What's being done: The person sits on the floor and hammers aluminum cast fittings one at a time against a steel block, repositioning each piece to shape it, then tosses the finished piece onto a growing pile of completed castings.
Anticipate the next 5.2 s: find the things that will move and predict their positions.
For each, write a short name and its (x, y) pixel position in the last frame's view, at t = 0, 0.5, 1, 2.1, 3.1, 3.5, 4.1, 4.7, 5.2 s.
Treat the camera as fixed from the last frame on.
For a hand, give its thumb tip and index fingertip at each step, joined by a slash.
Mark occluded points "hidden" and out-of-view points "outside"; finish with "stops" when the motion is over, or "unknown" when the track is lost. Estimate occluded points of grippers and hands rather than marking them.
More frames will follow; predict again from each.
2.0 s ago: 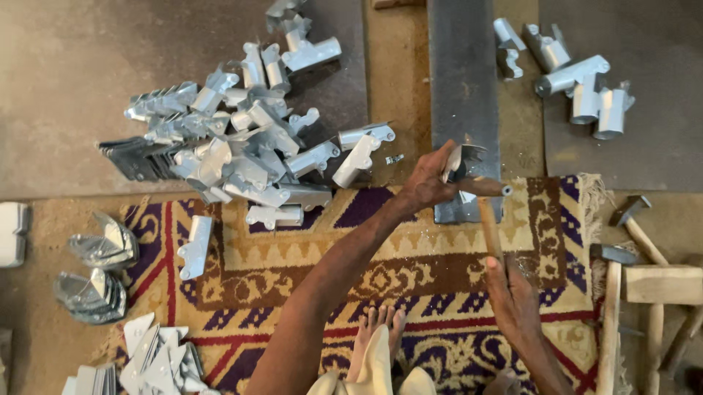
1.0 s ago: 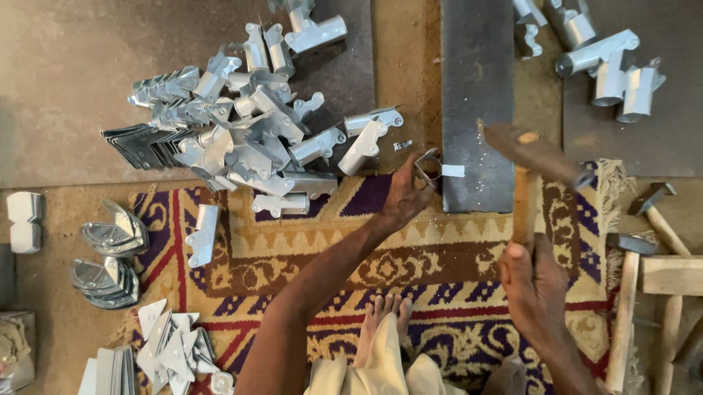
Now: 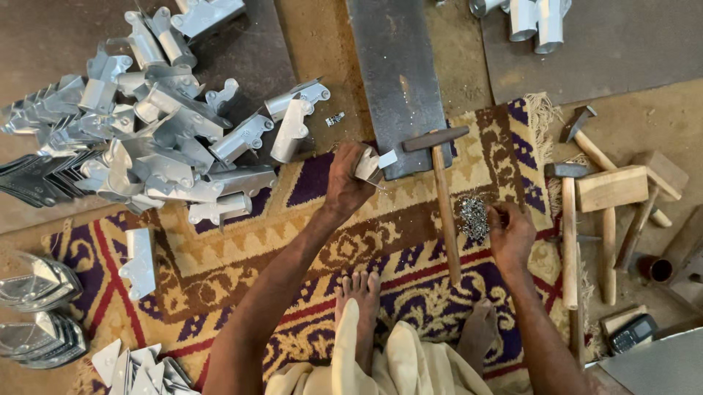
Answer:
wooden-handled metalworking hammer: (444, 197) (444, 197) (444, 197) (444, 197) (444, 197) (441, 194) (449, 204) (442, 198) (420, 186)
silver tubular fitting with lugs: (371, 166) (373, 172) (368, 166) (358, 165) (363, 164) (362, 165) (358, 165) stops
right hand: (485, 209)/(490, 205) (459, 211)/(460, 205) (465, 206)/(474, 193) (393, 166)/(411, 126) (394, 165)/(396, 127) (427, 204)/(443, 196) (433, 221)/(434, 232) (431, 218)/(433, 225) (424, 217)/(430, 229)

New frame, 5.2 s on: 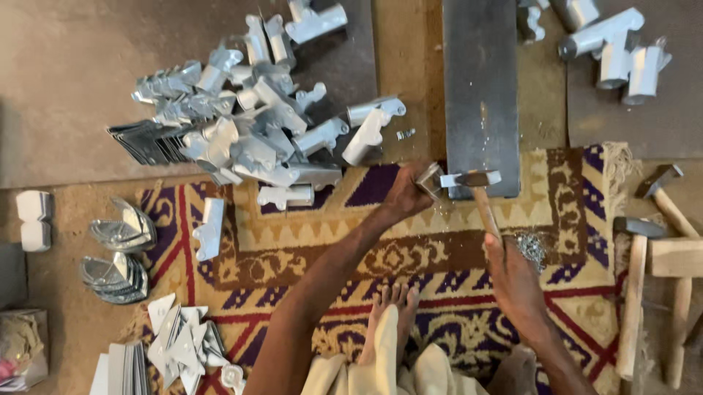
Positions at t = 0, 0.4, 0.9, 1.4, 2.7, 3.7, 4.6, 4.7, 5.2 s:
wooden-handled metalworking hammer: (488, 217) (521, 218) (503, 225) (506, 226) (524, 222) (557, 219) (500, 219) (500, 220) (521, 221)
silver tubular fitting with lugs: (434, 181) (438, 180) (439, 176) (460, 162) (450, 165) (456, 147) (409, 160) (411, 163) (395, 166)
left hand: (444, 192)/(441, 182) (442, 192)/(440, 169) (448, 184)/(442, 156) (460, 187)/(456, 141) (447, 135)/(444, 141) (451, 113)/(446, 123) (377, 119)/(405, 132) (375, 119)/(408, 134) (409, 127)/(410, 143)
right hand: (493, 248)/(494, 261) (515, 246)/(508, 260) (501, 252)/(499, 267) (508, 254)/(503, 272) (523, 249)/(517, 264) (556, 253)/(544, 277) (502, 231)/(486, 252) (500, 231)/(484, 253) (530, 224)/(516, 231)

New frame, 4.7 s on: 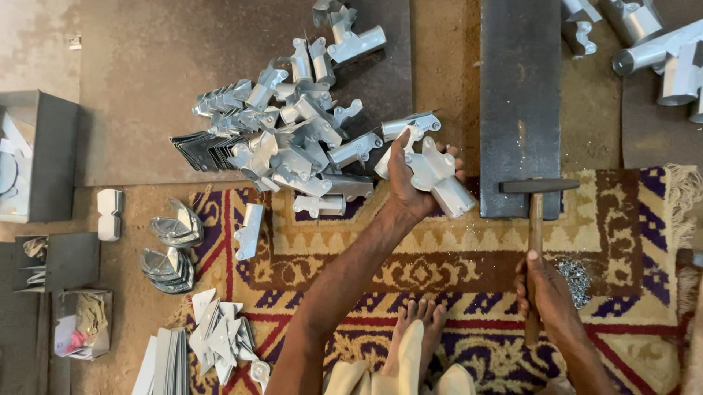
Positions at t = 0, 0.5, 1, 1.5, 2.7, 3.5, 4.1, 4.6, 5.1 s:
wooden-handled metalworking hammer: (535, 241) (585, 249) stops
silver tubular fitting with lugs: (438, 177) (420, 180) (375, 144) stops
silver tubular fitting with lugs: (699, 99) (699, 99) (699, 99) outside (419, 240) (449, 235) (445, 247) stops
silver tubular fitting with lugs: (389, 159) (389, 159) (389, 159) (362, 136) (402, 142) stops
left hand: (405, 131)/(438, 147) (438, 140)/(440, 156) (435, 176)/(433, 148) (390, 167)/(399, 143) (413, 246)/(414, 233) (452, 227)/(447, 220) (458, 237)/(443, 228) stops
right hand: (537, 253)/(518, 275) (572, 247)/(558, 254) outside outside (619, 288)/(592, 283) (616, 261)/(641, 242) (549, 232)/(579, 203) (554, 216)/(556, 208) outside

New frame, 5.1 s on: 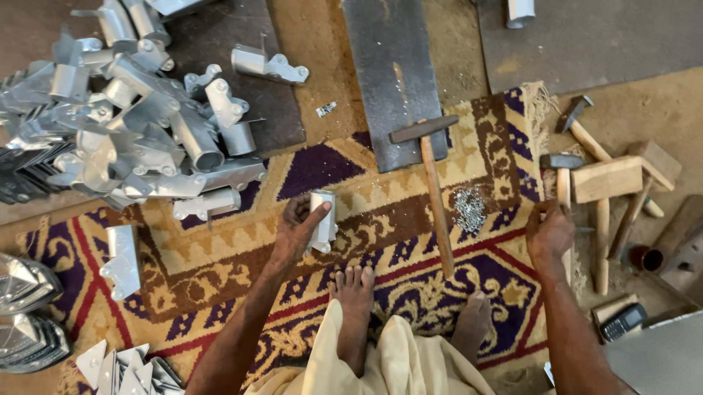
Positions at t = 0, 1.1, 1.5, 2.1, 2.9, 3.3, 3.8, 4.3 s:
silver tubular fitting with lugs: (322, 221) (327, 219) (327, 219) (327, 219) (327, 218) (325, 218) (374, 246) (396, 268)
left hand: (326, 208)/(318, 200) (332, 208)/(319, 198) (332, 207)/(318, 197) (331, 207)/(318, 197) (331, 207)/(319, 197) (325, 204)/(317, 196) (367, 232)/(370, 198) (396, 252)/(396, 233)
right hand: (537, 207)/(541, 203) (495, 195)/(498, 189) (396, 179)/(397, 172) (393, 181)/(397, 165) (387, 178)/(389, 171) (385, 183)/(397, 159) (390, 221)/(386, 221) (425, 225)/(413, 242)

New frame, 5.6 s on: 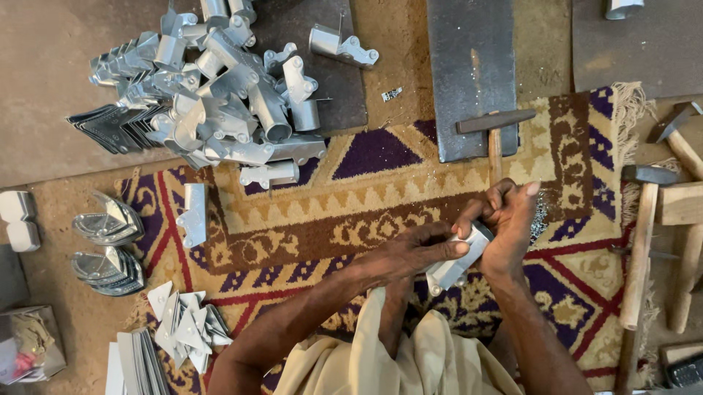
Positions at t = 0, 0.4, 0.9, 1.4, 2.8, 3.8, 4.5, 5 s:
wooden-handled metalworking hammer: (495, 176) (495, 176) (495, 176) (495, 176) (478, 205) (475, 207) (486, 196) (494, 206)
silver tubular fitting with lugs: (457, 259) (462, 253) (461, 242) (430, 207) (428, 174) stops
left hand: (459, 249)/(457, 238) (456, 279)/(447, 241) (468, 261)/(452, 231) (436, 219)/(430, 199) (436, 179)/(427, 173) (438, 182)/(430, 166) (437, 184)/(427, 164) (436, 187)/(426, 172)
right hand: (541, 191)/(494, 204) (543, 188)/(502, 203) (540, 184)/(497, 198) (505, 183)/(504, 176) (488, 233)/(485, 249) (501, 235)/(504, 230) (498, 234)/(506, 228) (493, 227)/(487, 232)

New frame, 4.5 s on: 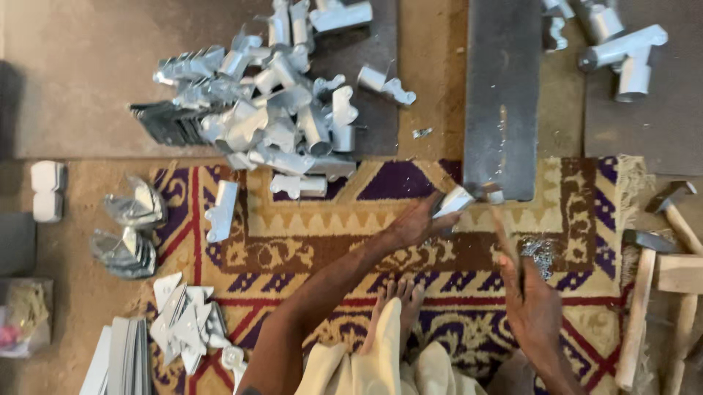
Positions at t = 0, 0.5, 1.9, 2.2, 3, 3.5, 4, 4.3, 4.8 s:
wooden-handled metalworking hammer: (503, 234) (513, 240) (518, 238) (511, 234) (513, 215) stops
silver tubular fitting with lugs: (451, 206) (448, 207) (448, 204) (447, 206) (433, 208) (429, 219) (432, 238) (476, 205) hidden
left hand: (456, 218)/(446, 199) (455, 220)/(445, 206) (456, 219)/(448, 201) (452, 222)/(443, 197) (456, 216)/(436, 196) (445, 209)/(419, 184) (449, 201)/(448, 219) (439, 187)/(438, 179) (485, 164)/(477, 121)
right hand: (508, 273)/(515, 269) (507, 263)/(499, 269) (510, 267)/(500, 266) (505, 253)/(499, 280) (446, 234)/(452, 224) (450, 230)/(454, 230) (453, 230)/(451, 238) (488, 223)/(484, 201) (494, 223)/(499, 227)

